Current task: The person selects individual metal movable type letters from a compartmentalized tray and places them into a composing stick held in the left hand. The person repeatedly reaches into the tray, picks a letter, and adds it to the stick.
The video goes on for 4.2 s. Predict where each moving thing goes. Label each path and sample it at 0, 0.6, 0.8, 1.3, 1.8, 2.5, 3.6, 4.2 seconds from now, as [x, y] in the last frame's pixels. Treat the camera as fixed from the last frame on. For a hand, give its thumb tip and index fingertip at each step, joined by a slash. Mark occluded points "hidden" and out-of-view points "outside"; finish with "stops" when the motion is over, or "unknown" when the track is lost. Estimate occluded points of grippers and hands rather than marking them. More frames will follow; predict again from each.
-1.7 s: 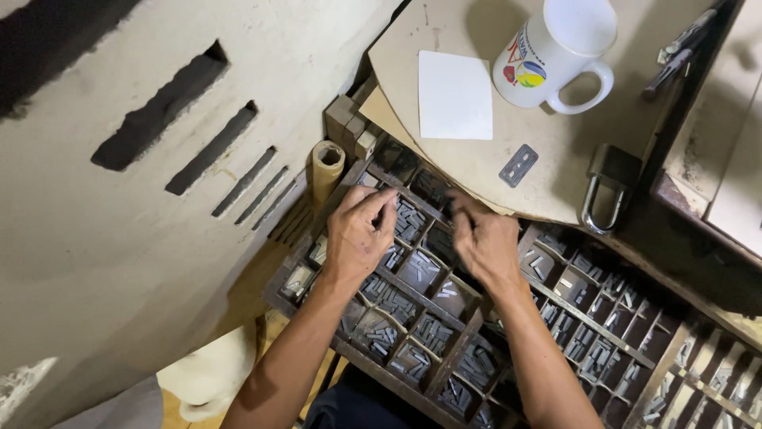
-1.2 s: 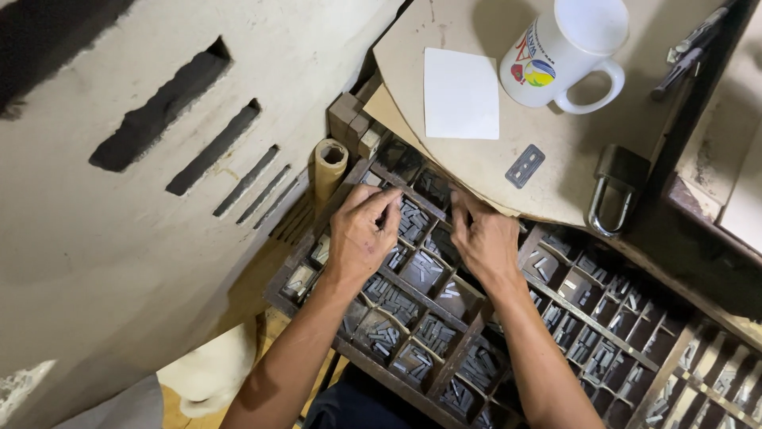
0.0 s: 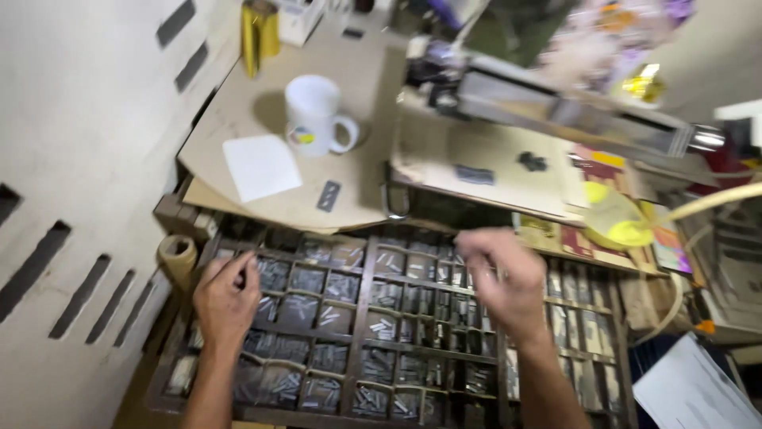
row of metal type letters: [483, 176] [484, 180] [482, 181] [506, 187] [512, 191] [410, 396] [375, 416] [345, 421]
left hand: [251, 262]/[251, 253] [256, 259]/[257, 251] [255, 259]/[256, 250] [253, 270]/[251, 258] [378, 332]/[382, 311] [383, 417]/[400, 385] [383, 408]/[389, 396] [349, 414]/[354, 401]
right hand: [464, 250]/[454, 241] [478, 189]/[473, 157] [476, 190]/[472, 153] [500, 195]/[508, 176] [499, 198]/[506, 191] [411, 410]/[409, 388] [387, 409]/[390, 395] [373, 393]/[371, 393]

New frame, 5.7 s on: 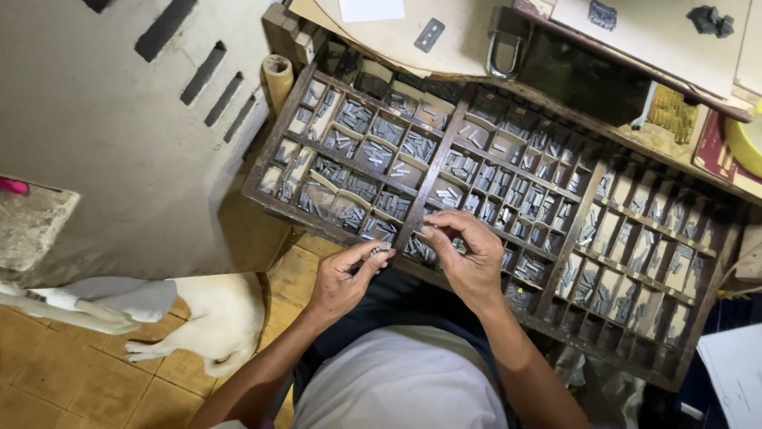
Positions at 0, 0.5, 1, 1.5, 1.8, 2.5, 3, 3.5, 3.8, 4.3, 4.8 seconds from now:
row of metal type letters: [379, 250] [395, 252] [429, 267] [422, 270] [361, 252] [353, 258] [434, 265] [436, 273] [434, 272] [397, 265] [400, 264]
left hand: [386, 254]/[391, 244] [402, 255]/[407, 246] [428, 268]/[436, 258] [424, 272]/[431, 260] [367, 259]/[371, 249] [358, 266]/[365, 256] [435, 271]/[444, 261] [433, 275]/[445, 262] [433, 278]/[444, 262] [402, 270]/[409, 257] [406, 268]/[412, 255]
right hand: [424, 226]/[430, 221] [485, 273]/[483, 263] [437, 274]/[436, 257] [434, 269]/[433, 261] [392, 215]/[392, 213] [431, 232]/[430, 227] [511, 222]/[515, 215] [438, 281]/[441, 262] [434, 278]/[436, 263] [421, 200]/[423, 197] [423, 178]/[422, 172]

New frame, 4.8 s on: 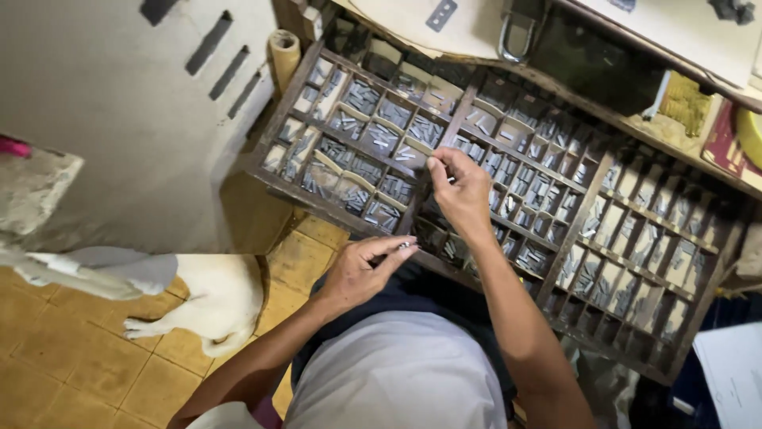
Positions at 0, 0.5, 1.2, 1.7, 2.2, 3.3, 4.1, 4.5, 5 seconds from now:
row of metal type letters: [404, 245] [399, 244] [392, 237] [400, 244] [391, 245] [406, 256] [415, 256] hidden hidden
left hand: [409, 250]/[416, 237] [405, 250]/[411, 237] [399, 242]/[404, 228] [401, 249]/[408, 232] [391, 256]/[395, 238] [409, 264]/[416, 249] [414, 260]/[424, 242] [402, 265]/[408, 239] [389, 254]/[397, 233]
right hand: [429, 161]/[428, 155] [422, 158]/[421, 154] [422, 156]/[420, 148] [405, 253]/[403, 237] [400, 235]/[400, 230] [509, 227]/[510, 219] [418, 267]/[415, 252] [449, 245]/[446, 237] [521, 167]/[527, 153]

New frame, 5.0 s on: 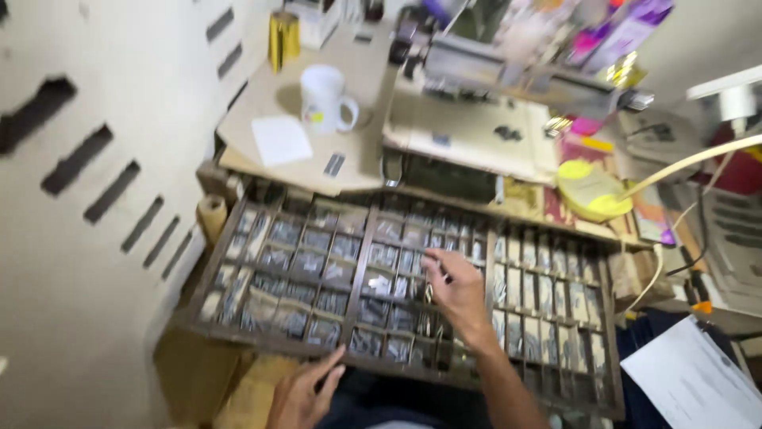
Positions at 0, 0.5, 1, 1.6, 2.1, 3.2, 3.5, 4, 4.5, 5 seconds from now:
short row of metal type letters: [441, 139] [441, 139] [444, 140] [396, 315] [379, 340] [311, 354] [313, 351] [378, 354] [398, 354] [396, 357]
left hand: [340, 369]/[344, 345] [343, 365]/[346, 341] [378, 295]/[381, 274] [381, 322]/[390, 315] [378, 344]/[385, 330] [317, 357]/[326, 354] [315, 356]/[327, 349] [381, 362]/[387, 349] [398, 359]/[406, 346] [400, 361]/[408, 345]
right hand: [427, 262]/[428, 250] [434, 142]/[453, 142] [444, 146]/[454, 142] [391, 322]/[400, 311] [382, 349]/[383, 331] [269, 256]/[269, 256] [301, 268]/[303, 267] [468, 327]/[467, 322] [416, 359]/[414, 345] [402, 360]/[401, 350]

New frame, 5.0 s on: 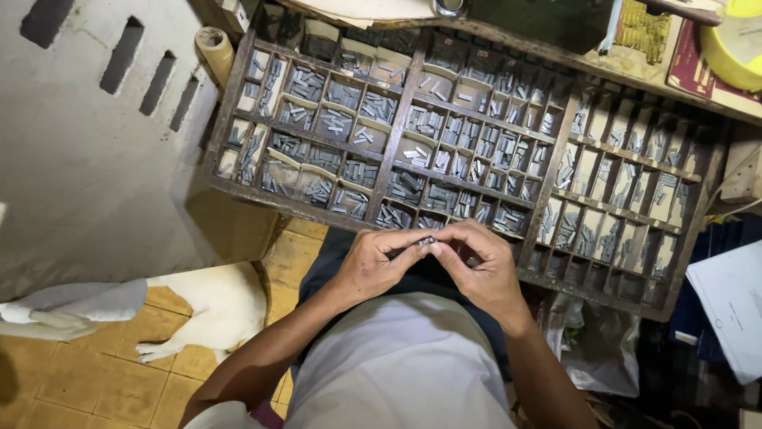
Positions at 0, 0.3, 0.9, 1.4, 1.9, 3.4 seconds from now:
short row of metal type letters: [425, 241] [400, 229] [360, 227] [400, 234] [401, 240] [392, 240]
left hand: [429, 245]/[440, 229] [405, 239]/[411, 226] [367, 236]/[373, 222] [405, 239]/[412, 223] [404, 244]/[414, 224] [397, 243]/[406, 225]
right hand: [432, 245]/[432, 234] [428, 219]/[425, 215] [398, 167]/[397, 162] [471, 189]/[469, 177] [403, 246]/[402, 230] [460, 196]/[457, 185]

